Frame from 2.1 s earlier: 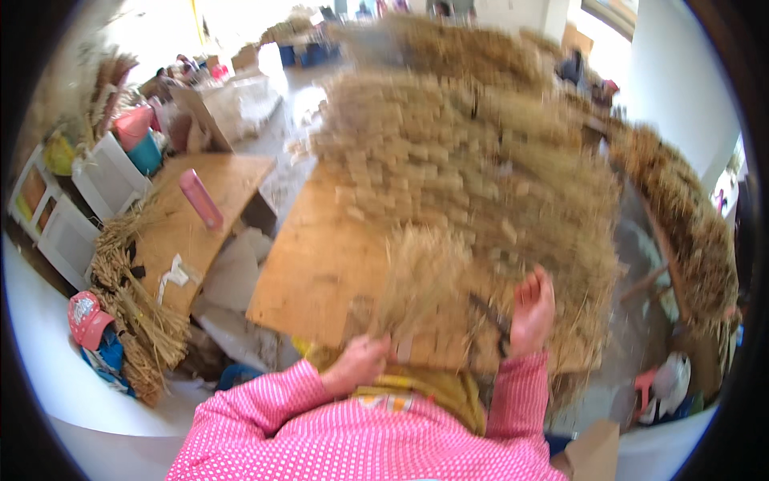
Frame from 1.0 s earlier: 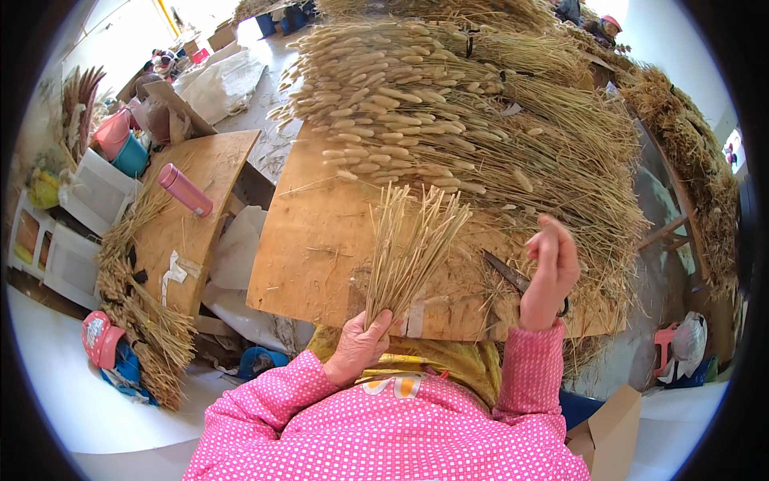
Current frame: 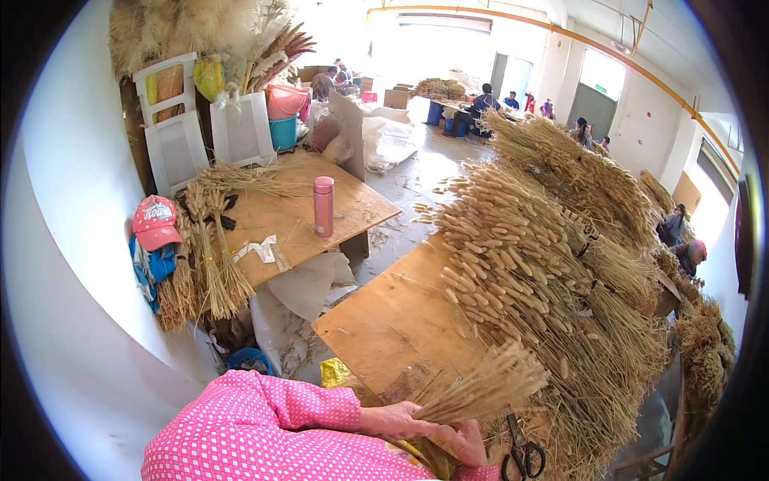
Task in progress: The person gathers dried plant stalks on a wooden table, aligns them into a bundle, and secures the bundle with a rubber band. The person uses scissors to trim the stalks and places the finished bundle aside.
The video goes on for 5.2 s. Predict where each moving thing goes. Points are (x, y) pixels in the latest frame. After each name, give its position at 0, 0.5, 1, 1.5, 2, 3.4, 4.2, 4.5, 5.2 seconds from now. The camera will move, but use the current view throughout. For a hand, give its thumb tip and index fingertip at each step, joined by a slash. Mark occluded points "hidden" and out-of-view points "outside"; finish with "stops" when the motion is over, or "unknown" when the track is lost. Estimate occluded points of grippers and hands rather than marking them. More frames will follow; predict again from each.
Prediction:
bundle of dried bunny-tail stalks: (463, 399) (481, 407) (471, 412) (460, 405) (463, 403) (474, 409) (468, 412) stops
left hand: (433, 431)/(425, 437) (434, 438)/(427, 441) (415, 444)/(411, 431) (414, 424)/(427, 402) (426, 412)/(422, 413) (430, 426)/(430, 433) (429, 419)/(437, 419) (430, 420)/(428, 432) (436, 435)/(422, 435)
right hand: (447, 419)/(445, 407) (463, 399)/(444, 418) (466, 398)/(449, 412) (474, 394)/(467, 387) (444, 398)/(440, 392) (458, 396)/(439, 407) (441, 408)/(438, 397) (455, 400)/(437, 411) (451, 402)/(430, 418)

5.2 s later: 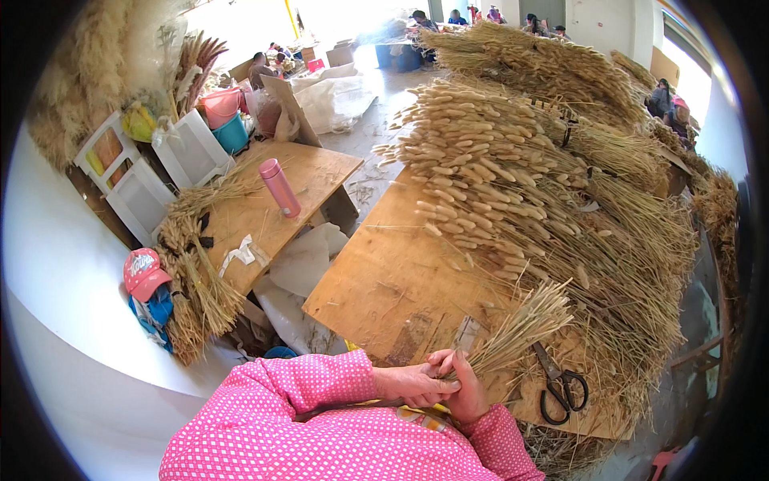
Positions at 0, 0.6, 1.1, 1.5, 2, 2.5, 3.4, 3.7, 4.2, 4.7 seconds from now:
bundle of dried bunny-tail stalks: (483, 358) (437, 319) (453, 351) (462, 372) (454, 366) (454, 364) (460, 349) (452, 329) (473, 348) (482, 344)
gold twist tie: hidden hidden hidden hidden hidden hidden (594, 452) (624, 400) (437, 397) (448, 388)
left hand: (456, 388)/(443, 390) (416, 349)/(415, 358) (426, 377)/(413, 390) (435, 393)/(421, 403) (426, 391)/(410, 399) (425, 387)/(407, 399) (442, 371)/(426, 387) (436, 354)/(419, 371) (444, 369)/(439, 381) (446, 357)/(435, 377)
right hand: (459, 349)/(443, 372) (459, 386)/(474, 373) (457, 417)/(459, 413) (506, 420)/(509, 420) (525, 460)/(528, 462) (503, 457)/(507, 456) (580, 449)/(580, 445) (578, 436)/(584, 417) (448, 388)/(437, 384) (485, 402)/(473, 413)

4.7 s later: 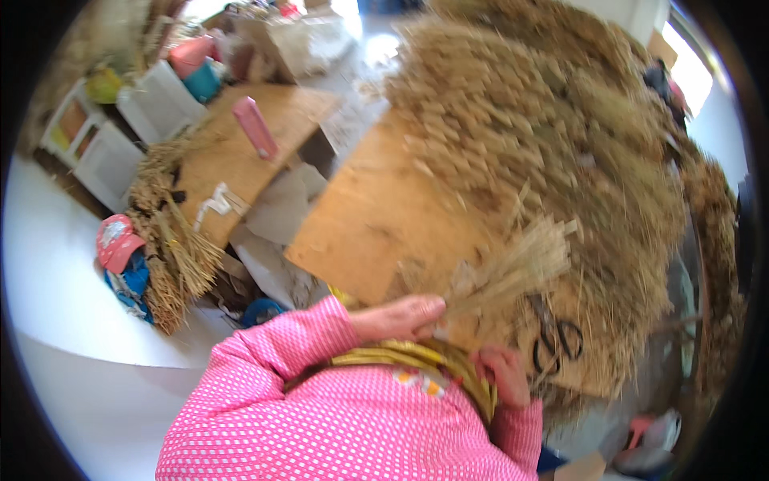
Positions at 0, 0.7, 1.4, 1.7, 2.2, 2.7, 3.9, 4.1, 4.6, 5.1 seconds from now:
bundle of dried bunny-tail stalks: (481, 291) (468, 256) (473, 226) (475, 222) (491, 242) (488, 245) (497, 295) (495, 306) (496, 315) (492, 283)
black scissors: (550, 332) (549, 322) (555, 317) (545, 315) (497, 315) (507, 294) (540, 338) stops
gold twist tie: (447, 338) (460, 325) (482, 320) (479, 319) (463, 290) (460, 280) (448, 311) (451, 317) (461, 331) (462, 301)
left hand: (444, 304)/(433, 326) (439, 279)/(433, 296) (447, 249)/(434, 264) (448, 245)/(435, 253) (462, 262)/(446, 262) (460, 262)/(451, 284) (470, 287)/(452, 331) (468, 297)/(466, 338) (468, 299)/(462, 346) (462, 298)/(460, 310)
right hand: (482, 352)/(471, 364) (547, 351)/(556, 335) (564, 345)/(574, 326) (542, 341)/(565, 314) (502, 336)/(523, 315) (491, 305)/(499, 296) (465, 316)/(465, 303) (461, 325)/(463, 312) (458, 335)/(459, 322) (464, 313)/(464, 310)

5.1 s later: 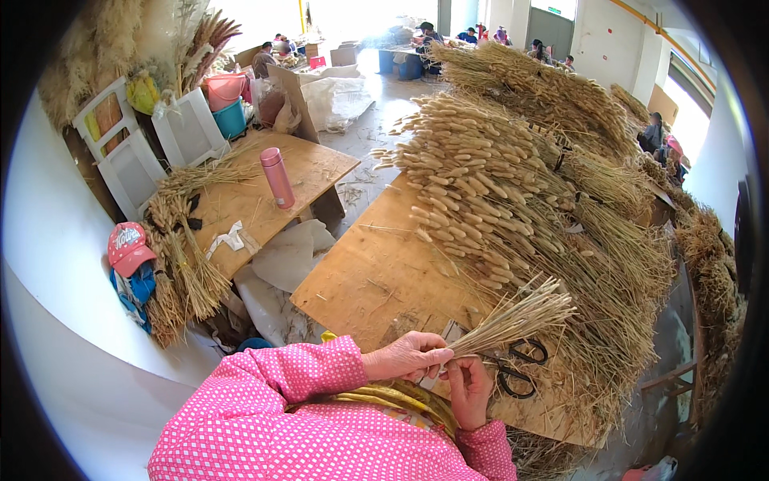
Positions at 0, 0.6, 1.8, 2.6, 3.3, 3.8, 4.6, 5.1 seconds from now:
bundle of dried bunny-tail stalks: (478, 339) (478, 335) (469, 321) (470, 323) (467, 318) (465, 307) stops
gold twist tie: (449, 355) (449, 350) (444, 340) (444, 339) (444, 341) (444, 329) stops
left hand: (449, 351)/(447, 363) (451, 351)/(445, 361) (446, 342)/(443, 347) (447, 342)/(439, 353) (444, 335)/(440, 346) (439, 328)/(434, 338) (441, 333)/(444, 332) (436, 329)/(431, 338)
right hand: (450, 366)/(451, 364) (453, 362)/(452, 363) (447, 351)/(446, 351) (445, 354)/(452, 345) (440, 350)/(448, 346) (449, 340)/(448, 341) (451, 331)/(446, 333) (439, 345)/(445, 337)

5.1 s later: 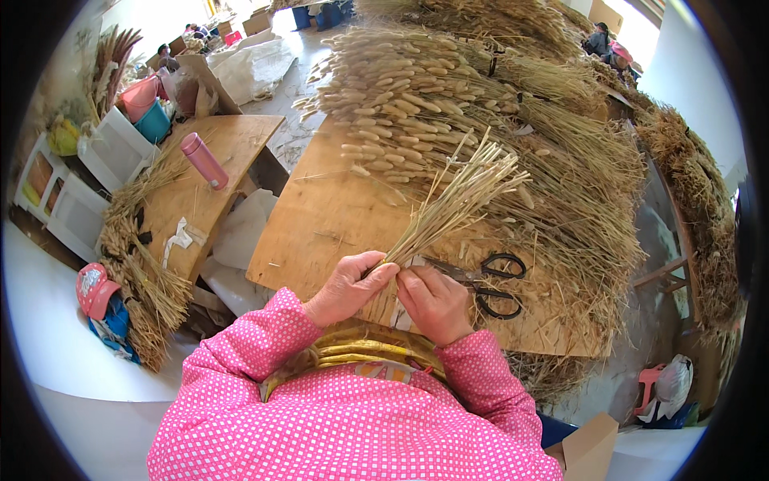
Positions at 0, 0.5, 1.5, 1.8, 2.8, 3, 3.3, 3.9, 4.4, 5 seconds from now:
bundle of dried bunny-tail stalks: (418, 236) (417, 244) (382, 260) (385, 264) (346, 252) (355, 254) (354, 265) (334, 248) (304, 205) (290, 195)
gold twist tie: (396, 268) (407, 272) (367, 265) (373, 268) (357, 253) (366, 254) (361, 264) (347, 241) (333, 235) (305, 228)
left hand: (393, 266)/(391, 276) (395, 273)/(399, 277) (373, 279)/(370, 253) (377, 282)/(374, 254) (350, 262)/(358, 235) (354, 266)/(365, 239) (351, 274)/(365, 249) (339, 262)/(362, 241) (308, 239)/(311, 207) (337, 247)/(340, 265)
right hand: (401, 283)/(404, 273) (404, 278)/(396, 279) (548, 235)/(555, 227) (449, 264)/(451, 254) (553, 233)/(554, 225) (464, 253)/(462, 240) (439, 266)/(437, 261) (442, 283)/(466, 222) (400, 311)/(407, 297) (345, 330)/(346, 326)

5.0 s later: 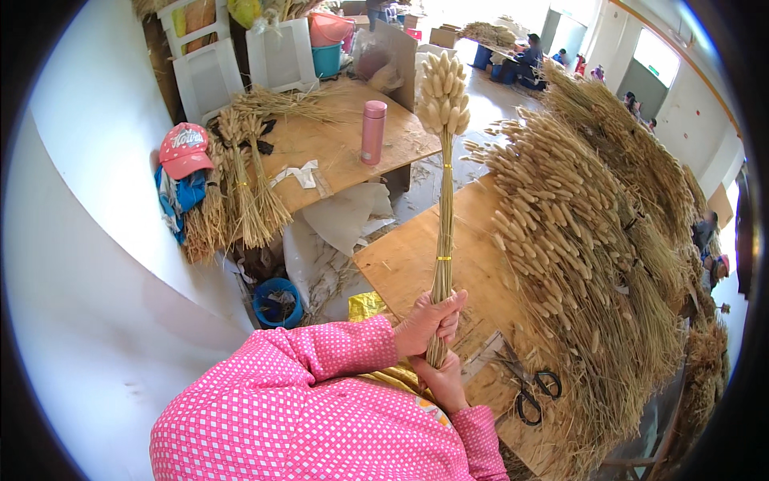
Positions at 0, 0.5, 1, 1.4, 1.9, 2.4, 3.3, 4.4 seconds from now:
bundle of dried bunny-tail stalks: (445, 222) (333, 166) (259, 160) (289, 170) stops
gold twist tie: (443, 259) (333, 170) hidden hidden hidden hidden hidden hidden
left hand: (462, 293)/(451, 307) (365, 197)/(356, 211) (286, 175)/(254, 156) (418, 371)/(434, 367) (452, 377)/(466, 371) (467, 342)/(471, 336) (460, 353)/(464, 349) (463, 355)/(459, 352)
right hand: (412, 358)/(414, 355) (407, 366)/(411, 373) (406, 367)/(407, 372) (436, 380)/(436, 380) (577, 387)/(583, 383) (588, 394)/(593, 387) (587, 420)/(593, 414) (543, 357)/(545, 354)

